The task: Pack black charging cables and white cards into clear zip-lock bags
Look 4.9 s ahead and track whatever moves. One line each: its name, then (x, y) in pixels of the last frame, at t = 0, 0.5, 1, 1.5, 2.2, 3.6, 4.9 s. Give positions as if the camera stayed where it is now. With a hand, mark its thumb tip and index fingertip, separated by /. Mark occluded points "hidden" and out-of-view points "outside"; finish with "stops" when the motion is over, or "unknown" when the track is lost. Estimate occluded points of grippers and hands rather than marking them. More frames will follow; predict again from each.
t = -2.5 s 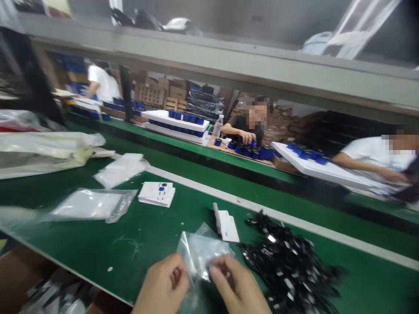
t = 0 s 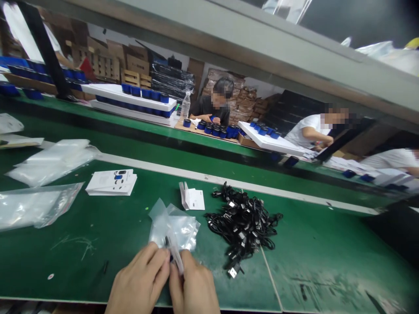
clear zip-lock bag: (162, 229) (152, 252) (152, 248) (153, 244) (147, 247) (165, 252) (175, 288)
white printed card: (174, 255) (149, 251) (150, 246) (152, 241) (146, 243) (162, 248) (174, 296)
coiled black charging cable: hidden hidden (240, 207) (244, 204) (178, 259) (169, 259) (170, 296)
right hand: (177, 267)/(169, 270) (173, 260)/(169, 259) (234, 215)/(222, 211) (244, 194)/(233, 193) (183, 259)/(186, 261) (181, 275)/(180, 274) (192, 264)/(192, 277)

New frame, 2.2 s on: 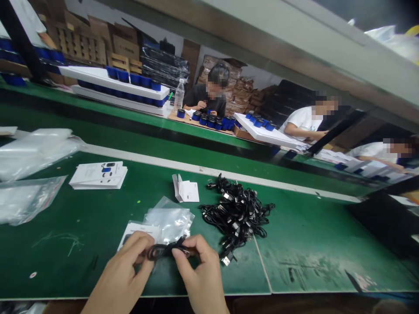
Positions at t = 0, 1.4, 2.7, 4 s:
clear zip-lock bag: (138, 241) (157, 245) (167, 279) (168, 277)
white printed card: (137, 237) (153, 241) (166, 288) (167, 286)
coiled black charging cable: (170, 251) (161, 251) (162, 288) (163, 286)
left hand: (154, 250)/(156, 256) (167, 276)/(171, 281) (158, 250)/(152, 264) (161, 247)/(160, 264)
right hand: (176, 251)/(178, 253) (173, 266)/(172, 265) (184, 256)/(185, 268) (178, 254)/(178, 271)

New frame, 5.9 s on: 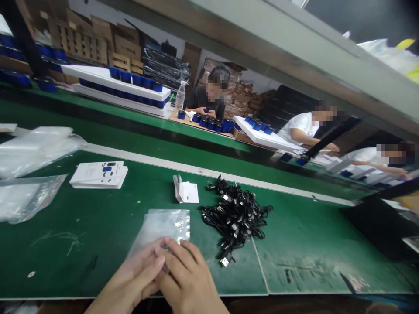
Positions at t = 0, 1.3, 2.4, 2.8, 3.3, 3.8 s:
clear zip-lock bag: (149, 242) (158, 260) (158, 244) (153, 235) (148, 229) (141, 221)
left hand: (162, 253)/(167, 243) (162, 265)/(162, 267) (148, 250)/(145, 263) (143, 244)/(138, 257) (143, 242)/(135, 257) (140, 230)/(134, 244)
right hand: (161, 278)/(154, 270) (161, 264)/(155, 273) (177, 254)/(168, 270) (176, 234)/(174, 237) (189, 201)/(186, 186) (195, 203)/(186, 199)

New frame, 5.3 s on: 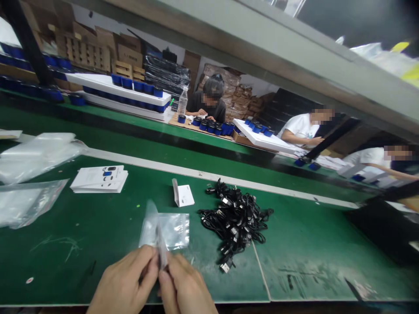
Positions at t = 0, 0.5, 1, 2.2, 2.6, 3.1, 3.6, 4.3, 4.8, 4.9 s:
clear zip-lock bag: (152, 231) (140, 247) (139, 240) (145, 239) (144, 245) (153, 246) (156, 247) (149, 283) (174, 286) (172, 287)
white printed card: (162, 249) (137, 245) (139, 237) (141, 235) (139, 239) (149, 242) (152, 246) (147, 294) (177, 294) (176, 295)
coiled black charging cable: hidden hidden (248, 211) (164, 255) (153, 253) (158, 249) (158, 251) (145, 292) (177, 292) (176, 294)
right hand: (166, 268)/(155, 263) (158, 266)/(151, 269) (246, 205)/(250, 208) (166, 275)/(151, 257) (164, 266)/(150, 272) (169, 262)/(166, 249) (167, 264)/(159, 263) (165, 278)/(168, 260) (182, 260)/(182, 275) (183, 260)/(183, 276)

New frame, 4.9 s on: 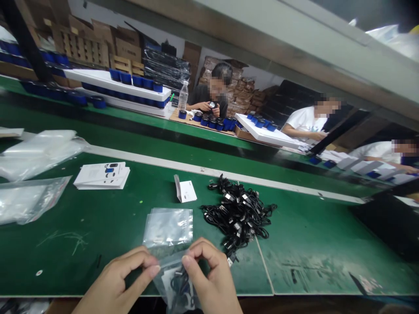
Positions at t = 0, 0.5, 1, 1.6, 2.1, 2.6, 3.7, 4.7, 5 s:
clear zip-lock bag: (177, 281) (165, 276) (164, 280) (162, 289) hidden hidden hidden hidden hidden
white printed card: (180, 289) (163, 290) (163, 290) (160, 298) hidden hidden hidden hidden hidden
coiled black charging cable: (180, 287) (163, 287) (163, 288) (161, 295) hidden hidden hidden hidden hidden
clear zip-lock bag: hidden hidden hidden (168, 228) (163, 235) (156, 243) (159, 266) (160, 246) (154, 239)
left hand: (162, 262)/(156, 280) (168, 252)/(168, 258) (163, 248)/(162, 253) (164, 262)/(161, 271) unknown
right hand: (186, 255)/(187, 270) (173, 254)/(173, 249) (181, 247)/(174, 264) (167, 265)/(165, 278) (168, 247)/(162, 237) (169, 254)/(157, 256) (157, 263)/(153, 270) unknown

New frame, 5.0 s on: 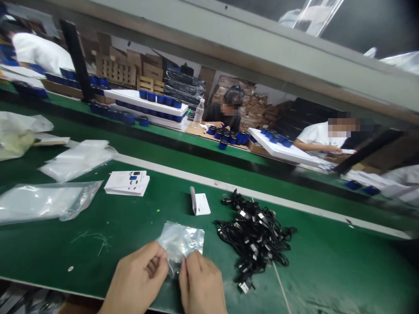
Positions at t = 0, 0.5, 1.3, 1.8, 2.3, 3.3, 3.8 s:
clear zip-lock bag: (173, 249) (170, 242) (167, 235) (165, 226) (172, 225) (176, 230) (168, 259)
white printed card: hidden (196, 200) (203, 201) (167, 277) (178, 280) (186, 259) (162, 257)
left hand: (166, 260)/(160, 272) (168, 253)/(160, 270) (165, 239)/(161, 252) (160, 230)/(154, 242) (166, 241)/(162, 249) (183, 261)/(181, 269) unknown
right hand: (187, 261)/(180, 275) (194, 191)/(195, 192) (207, 194)/(204, 200) (175, 268)/(181, 252) (186, 280)/(177, 288) (190, 277)/(180, 283) (181, 266)/(182, 272)

